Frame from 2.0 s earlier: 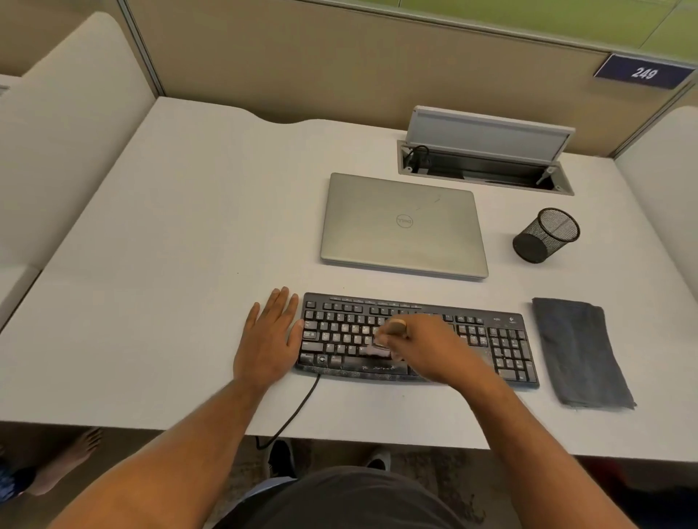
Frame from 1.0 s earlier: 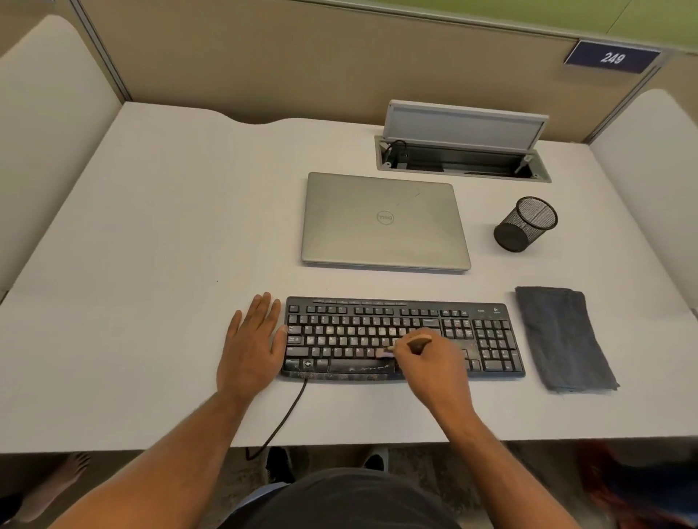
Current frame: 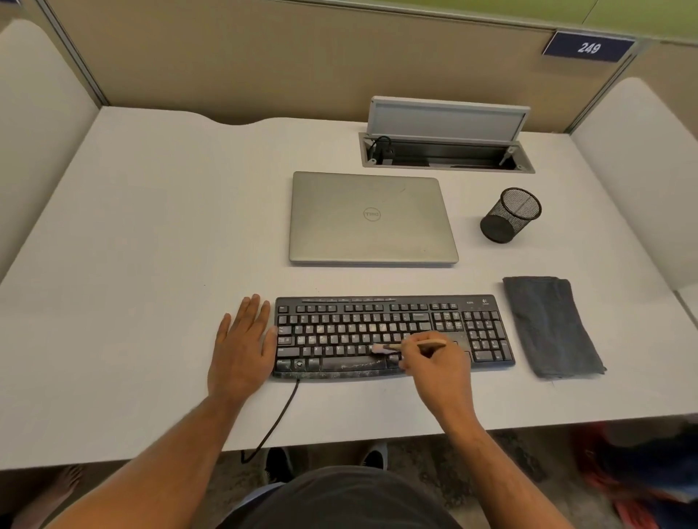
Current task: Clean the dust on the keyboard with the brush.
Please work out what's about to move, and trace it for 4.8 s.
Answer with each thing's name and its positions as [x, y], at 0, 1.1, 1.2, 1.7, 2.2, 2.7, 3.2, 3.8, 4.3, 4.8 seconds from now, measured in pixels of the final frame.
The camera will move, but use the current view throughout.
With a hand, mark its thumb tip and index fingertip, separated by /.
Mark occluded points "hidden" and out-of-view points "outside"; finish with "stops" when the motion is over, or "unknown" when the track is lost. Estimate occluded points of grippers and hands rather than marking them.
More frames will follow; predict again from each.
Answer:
small wooden-handled brush: [406, 347] [415, 349] [425, 348] [445, 346] [460, 344] [464, 336] [461, 351] [462, 353] [456, 355] [452, 355]
right hand: [405, 341]/[400, 349] [414, 342]/[410, 353] [424, 344]/[421, 353] [446, 339]/[445, 359] [456, 337]/[454, 349] [465, 326]/[463, 353] [461, 341]/[459, 368] [460, 343]/[461, 373] [455, 341]/[453, 371] [451, 343]/[445, 371]

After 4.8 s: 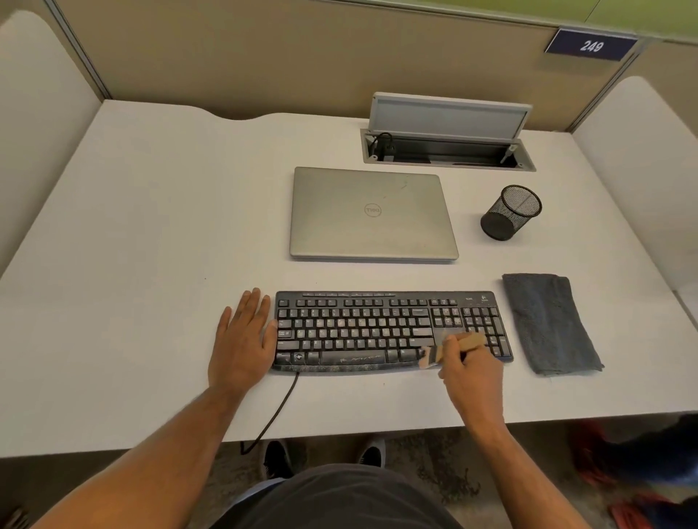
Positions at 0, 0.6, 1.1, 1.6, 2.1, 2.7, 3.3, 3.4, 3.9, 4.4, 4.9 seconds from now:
small wooden-handled brush: [450, 349] [437, 348] [440, 365] [459, 348] [456, 351] [456, 354] [458, 362] [456, 350] [456, 359] [447, 364] [444, 347]
right hand: [449, 337]/[443, 366] [432, 338]/[429, 356] [434, 353]/[435, 377] [453, 340]/[446, 354] [453, 343]/[449, 362] [450, 348]/[446, 358] [453, 352]/[450, 368] [450, 344]/[445, 350] [452, 352]/[444, 362] [443, 353]/[432, 369] [434, 336]/[432, 339]

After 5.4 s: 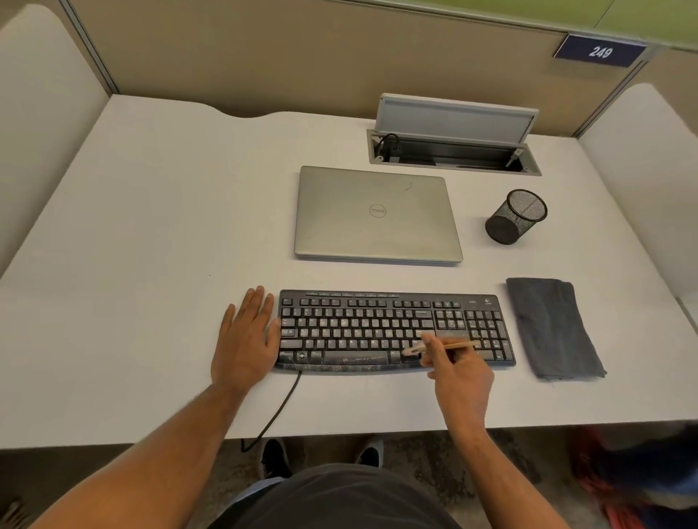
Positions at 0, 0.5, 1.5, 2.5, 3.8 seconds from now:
small wooden-handled brush: [436, 347] [427, 362] [419, 360] [406, 363] [419, 382]
right hand: [430, 335]/[427, 343] [421, 347]/[417, 368] [416, 349]/[416, 368] [396, 353]/[398, 368] [415, 371]/[409, 375]

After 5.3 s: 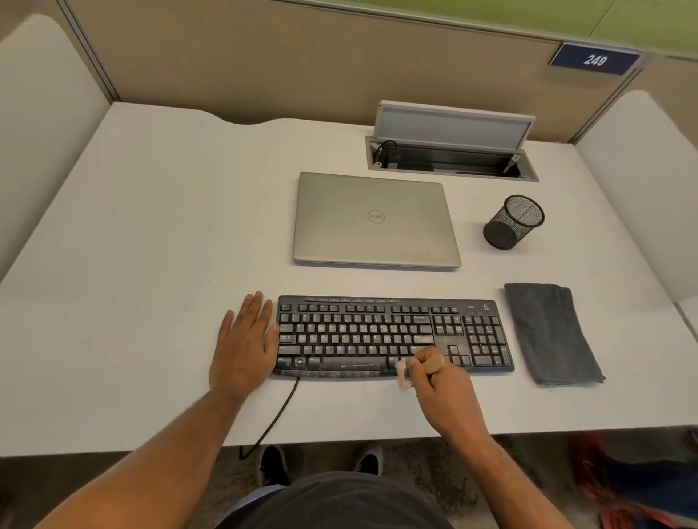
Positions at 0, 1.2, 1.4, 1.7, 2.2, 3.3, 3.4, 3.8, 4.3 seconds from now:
small wooden-handled brush: [420, 369] [384, 385] [418, 382] [372, 398] [363, 389] [343, 393] [375, 379] [378, 378] [389, 364]
right hand: [411, 358]/[409, 373] [375, 380]/[370, 378] [410, 378]/[406, 381] [363, 394]/[357, 393] [352, 387]/[347, 382] [329, 394]/[326, 380] [361, 381]/[361, 373] [363, 373]/[363, 374] [377, 359]/[370, 361]

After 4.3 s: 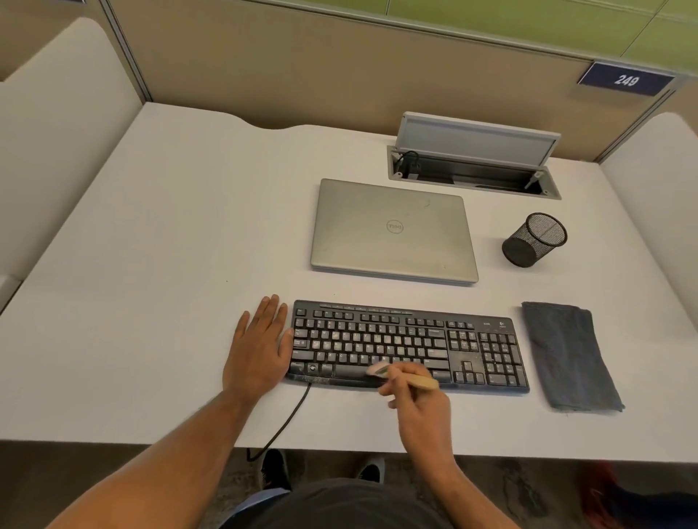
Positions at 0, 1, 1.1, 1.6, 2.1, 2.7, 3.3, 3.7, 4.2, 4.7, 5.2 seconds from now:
small wooden-handled brush: [404, 377] [353, 373] [353, 376] [351, 380] [337, 395] [337, 375] [333, 369] [332, 380] [324, 367] [318, 374] [339, 381]
right hand: [391, 371]/[384, 372] [348, 368]/[336, 373] [350, 369]/[338, 378] [343, 378]/[337, 378] [325, 399]/[319, 392] [328, 374]/[320, 371] [328, 364]/[320, 375] [328, 373]/[317, 382] [316, 364]/[308, 371] [311, 367]/[305, 377] [331, 379]/[323, 385]

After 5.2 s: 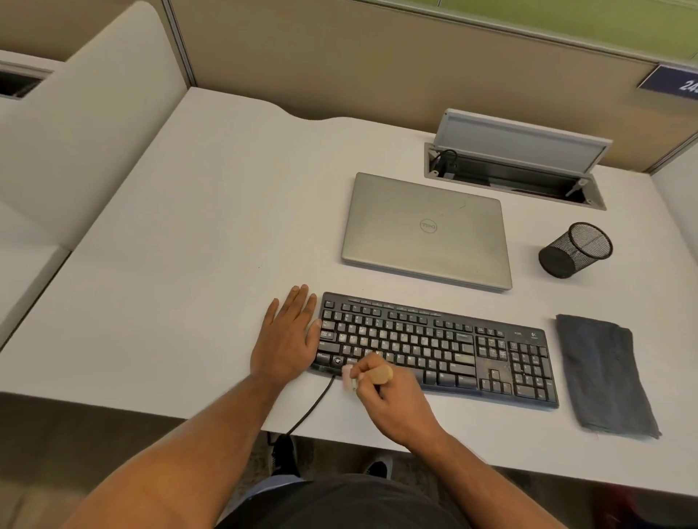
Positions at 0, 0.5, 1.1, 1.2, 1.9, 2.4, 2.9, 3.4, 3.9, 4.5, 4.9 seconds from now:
small wooden-handled brush: [366, 376] [337, 382] [331, 359] [324, 370] [335, 379] [379, 373] [434, 383] [451, 386] [470, 392] [505, 393] [507, 394]
left hand: [315, 320]/[312, 294] [314, 319]/[312, 294] [313, 319]/[312, 293] [312, 319]/[312, 293] [313, 318]/[315, 293] [314, 319]/[314, 294] [314, 320]/[313, 296] [315, 320]/[312, 295] [317, 322]/[312, 295] [316, 321]/[312, 296] [325, 308]/[318, 285]
right hand: [358, 373]/[350, 379] [328, 383]/[320, 380] [321, 358]/[316, 363] [314, 372]/[310, 379] [323, 379]/[320, 381] [371, 371]/[364, 376] [426, 380]/[421, 384] [448, 386]/[438, 387] [463, 386]/[455, 392] [498, 389]/[487, 391] [501, 390]/[493, 394]

